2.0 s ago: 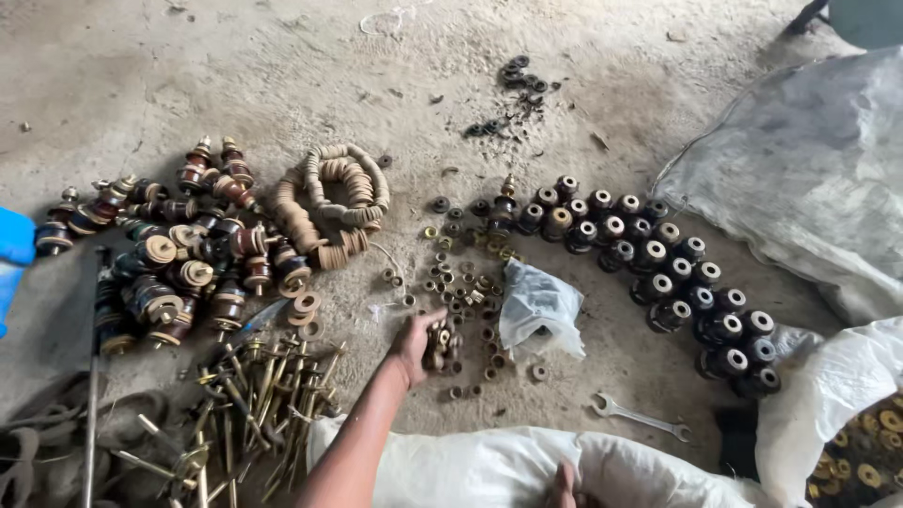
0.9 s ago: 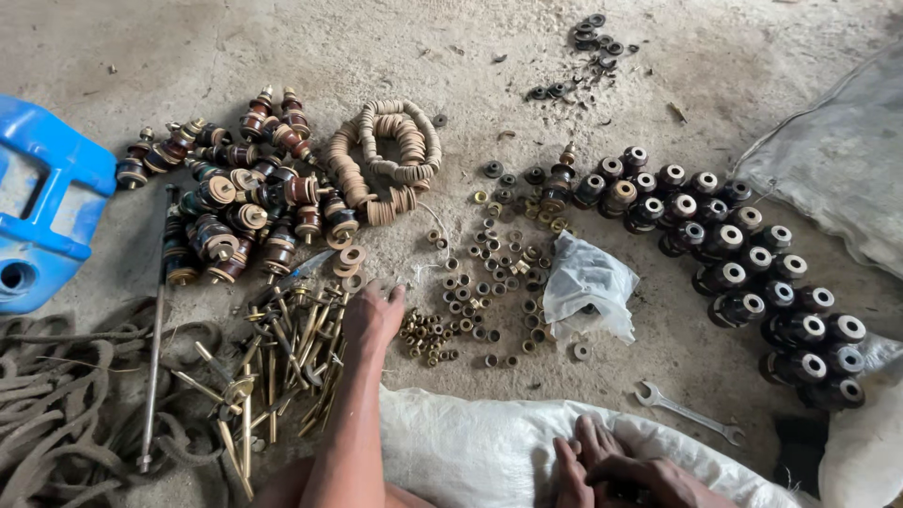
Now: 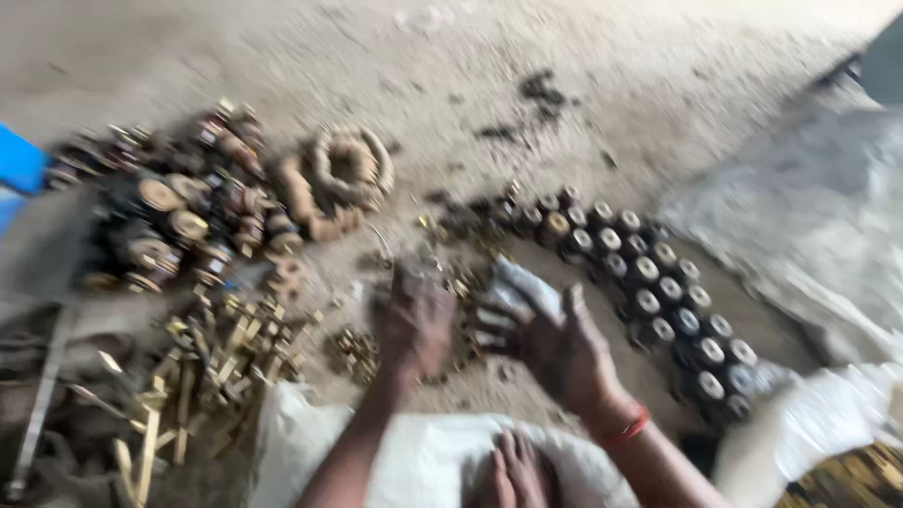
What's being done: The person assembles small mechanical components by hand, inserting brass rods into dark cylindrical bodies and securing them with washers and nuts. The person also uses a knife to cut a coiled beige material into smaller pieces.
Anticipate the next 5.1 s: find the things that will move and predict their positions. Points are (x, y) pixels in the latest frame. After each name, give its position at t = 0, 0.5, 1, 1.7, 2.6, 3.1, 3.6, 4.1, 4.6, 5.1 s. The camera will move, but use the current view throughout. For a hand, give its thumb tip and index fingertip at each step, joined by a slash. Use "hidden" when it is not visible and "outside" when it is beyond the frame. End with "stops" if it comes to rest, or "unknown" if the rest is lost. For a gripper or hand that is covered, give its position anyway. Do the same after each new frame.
brass rod with flange: hidden hidden (237, 341) (369, 461) hidden hidden hidden (405, 414) stops
bunch of tan washers: (285, 275) (285, 275) (285, 275) (285, 275) (237, 283) (323, 277) stops
knife with blue blade: (167, 294) (167, 294) (167, 294) (167, 294) (167, 294) (167, 294) (139, 293) (179, 295) stops
left hand: (440, 308)/(430, 283) (202, 330)/(202, 332) (260, 368)/(242, 342) (364, 418)/(357, 417) (246, 307)/(227, 269) (277, 286)/(273, 263) (230, 281)/(224, 276) (388, 369)/(385, 371) (384, 412)/(378, 420) (373, 380)/(390, 417)
right hand: (575, 276)/(522, 256) (539, 335)/(532, 301) (497, 333)/(487, 315) (427, 412)/(423, 395) unknown

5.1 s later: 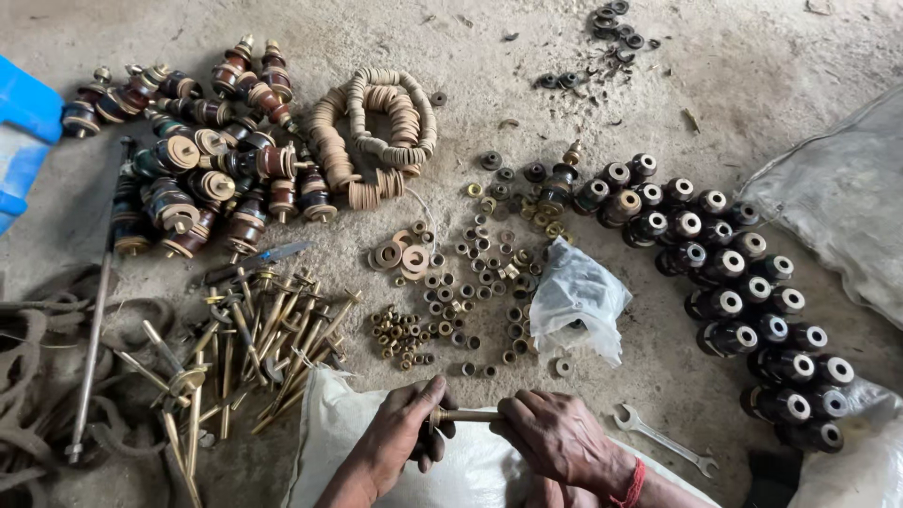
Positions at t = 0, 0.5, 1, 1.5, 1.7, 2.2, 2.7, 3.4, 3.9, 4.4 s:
brass rod with flange: (470, 416) (482, 438) (470, 418) (472, 430) (481, 438) (457, 407) (476, 442) (362, 312) (440, 332) (436, 369)
tan washer: hidden hidden hidden hidden hidden hidden hidden (416, 270) (471, 320) hidden
left hand: (437, 375)/(450, 413) (452, 398)/(452, 413) (447, 392)/(448, 413) (452, 399)/(455, 428) (459, 402)/(450, 415) (434, 382)/(445, 411) (456, 416)/(463, 422) (354, 335)/(371, 353) (417, 349)/(420, 377) (422, 376)/(431, 388)
right hand: (495, 428)/(510, 419) (500, 431)/(513, 454) (500, 432)/(507, 425) (498, 441)/(517, 430) (495, 429)/(510, 454) (474, 413)/(485, 398) (508, 412)/(515, 420) (415, 276)/(417, 265) (469, 351)/(464, 332) (497, 394)/(489, 351)

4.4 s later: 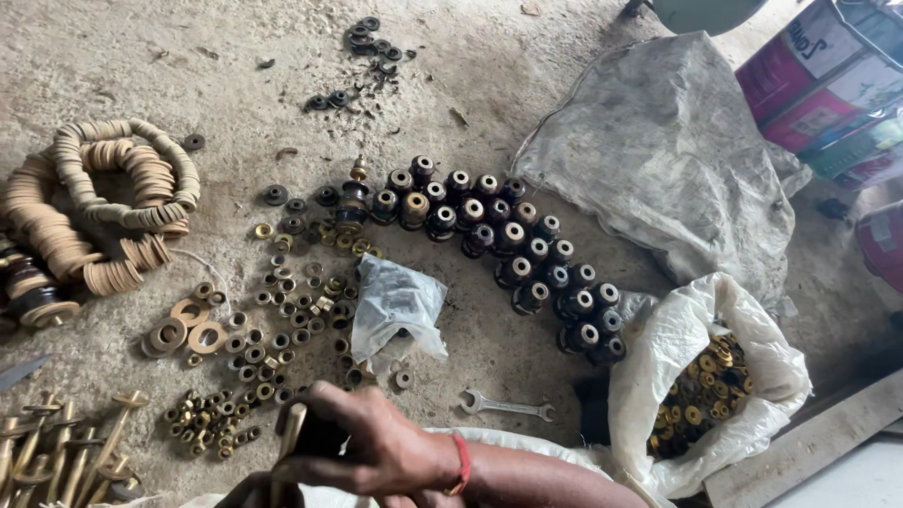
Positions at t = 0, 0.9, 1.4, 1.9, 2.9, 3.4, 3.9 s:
brass rod with flange: (288, 446) (350, 411) (200, 485) outside (245, 429) (331, 460) (343, 473)
dark brown ceramic body: (319, 428) (398, 351) outside outside (223, 493) outside outside
dark green ceramic body: hidden (426, 318) (229, 335) (233, 357) (242, 410) (345, 425) (363, 434)
tan washer: hidden hidden hidden (189, 332) (192, 439) outside outside
left hand: (271, 462)/(289, 469) (317, 453)/(330, 463) outside/(201, 482) outside (193, 454)/(230, 440) (253, 498)/(314, 471) (297, 488)/(334, 497)
right hand: (312, 475)/(297, 428) (419, 341)/(415, 312) (199, 319)/(186, 316) (181, 339)/(183, 332) (228, 458)/(181, 385) (331, 383)/(339, 314) (344, 404)/(348, 330)

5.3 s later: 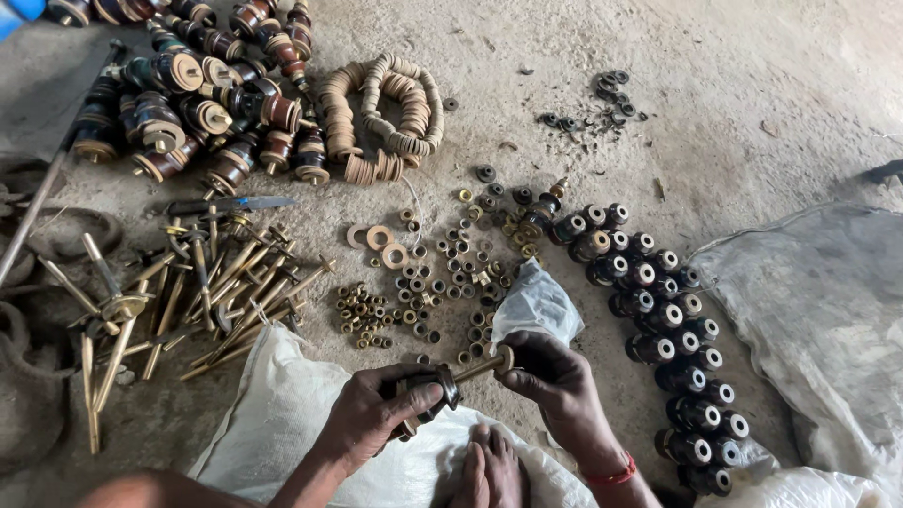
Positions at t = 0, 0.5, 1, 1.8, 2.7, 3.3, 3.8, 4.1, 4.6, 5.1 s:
brass rod with flange: (463, 374) (477, 422) (410, 334) (428, 317) (373, 282) (379, 282) (428, 326) (465, 358) (473, 363) (470, 416)
dark brown ceramic body: (402, 402) (403, 433) (366, 392) (384, 377) (340, 366) (335, 361) (369, 391) (392, 409) (389, 409) (390, 418)
dark green ceramic body: (430, 388) (441, 426) (385, 358) (405, 341) (358, 322) (356, 319) (397, 355) (425, 382) (427, 385) (433, 418)
tan washer: hidden hidden (372, 382) (391, 366) (347, 352) (342, 349) (379, 381) (403, 403) (404, 405) (404, 418)
small brown washer: (504, 360) (474, 422) (403, 340) (421, 324) (367, 294) (369, 294) (418, 334) (449, 366) (455, 371) (465, 416)
black rubber ring: hidden hidden hidden hidden hidden hidden (532, 340) (502, 347) (504, 356) (484, 416)
left hand: (436, 392)/(441, 379) (455, 440)/(446, 418) (378, 359)/(377, 351) (390, 336)/(401, 342) (337, 320)/(354, 318) (337, 318)/(352, 310) (385, 348)/(399, 343) (411, 376)/(421, 366) (420, 388)/(426, 375) (431, 429)/(434, 409)
right hand: (508, 380)/(505, 349) (476, 440)/(468, 414) (491, 286)/(482, 282) (491, 254)/(486, 247) (427, 308)/(416, 303) (479, 319)/(478, 316) (525, 339)/(528, 332) (514, 359)/(511, 335) (506, 376)/(505, 347) (492, 424)/(491, 403)

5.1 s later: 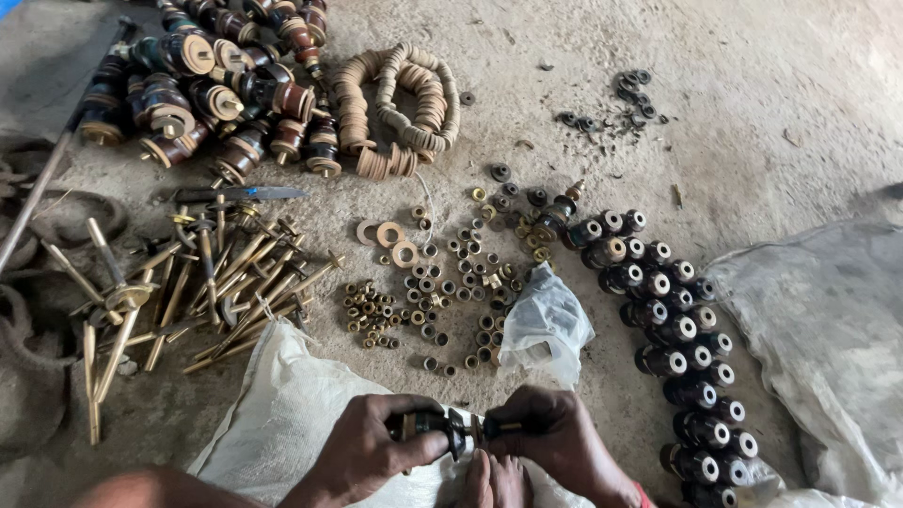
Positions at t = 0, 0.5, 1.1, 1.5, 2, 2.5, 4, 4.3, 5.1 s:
brass rod with flange: (477, 428) (400, 311) (426, 337) (392, 272) (448, 324) (471, 360) (472, 375) (474, 377) (469, 384)
dark brown ceramic body: (395, 428) (349, 388) (380, 384) (337, 362) (366, 384) (376, 398) (380, 408) (383, 409) (387, 418)
dark green ceramic body: (439, 429) (372, 349) (405, 351) (361, 322) (398, 352) (415, 381) (421, 392) (426, 393) (426, 403)
tan washer: (409, 428) (355, 378) (350, 365) (347, 357) hidden hidden hidden hidden hidden
black rubber ring: (491, 428) (391, 323) (383, 307) (378, 296) (422, 338) (452, 367) (462, 379) (465, 379) (463, 387)
brass cap: hidden (442, 342) (444, 318) (384, 285) (432, 331) (462, 364) (473, 376) (476, 378) (475, 384)
small brass nut: hidden hidden hidden (410, 332) (480, 325) (485, 358) (486, 372) stops
left hand: (437, 442)/(440, 419) (362, 342)/(362, 337) (394, 351)/(401, 346) (341, 328)/(351, 316) (384, 359)/(392, 343) (408, 384)/(411, 372) (417, 407)/(420, 389) (424, 408)/(417, 383) (428, 412)/(414, 380)
right hand: (499, 436)/(499, 414) (441, 335)/(447, 322) (459, 313)/(451, 297) (401, 325)/(402, 317) (487, 341)/(482, 319) (493, 368)/(487, 342) (492, 368)/(485, 365) (495, 368)/(486, 361) (493, 366)/(486, 369)

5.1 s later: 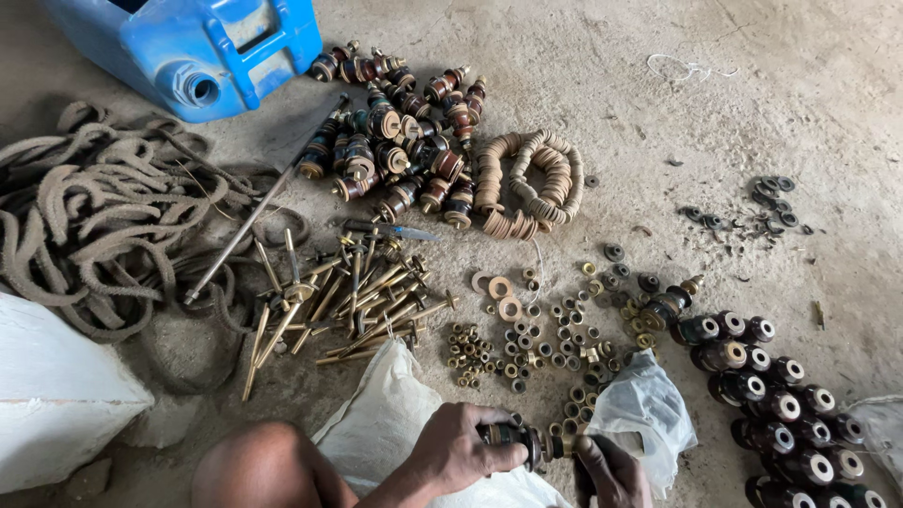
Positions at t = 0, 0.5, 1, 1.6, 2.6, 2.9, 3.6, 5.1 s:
brass rod with flange: (560, 444) (559, 441) (563, 450) (547, 433) (472, 85) (489, 150) (489, 150) hidden
dark brown ceramic body: (487, 442) (485, 439) (484, 451) (479, 436) (455, 99) (466, 157) (466, 157) hidden
dark green ceramic body: (519, 444) (518, 441) (518, 450) (512, 434) (488, 74) (508, 142) (508, 142) hidden
small brass nut: (578, 446) (576, 442) (585, 446) (560, 436) hidden hidden hidden hidden
brass rod with flange: hidden hidden hidden hidden hidden (375, 265) (533, 490) (499, 374)
left hand: (520, 454)/(507, 424) (520, 456)/(510, 426) (523, 459)/(511, 426) (509, 441)/(499, 430) (411, 116)/(400, 93) (402, 283)/(407, 247) (503, 423)/(507, 439) (483, 361)/(479, 380)
right hand: (586, 438)/(576, 441) (593, 444)/(584, 437) (588, 437)/(582, 431) (562, 429)/(558, 414) (589, 451)/(580, 450) (591, 487)/(580, 484) (609, 507)/(578, 490) (579, 365)/(587, 346)

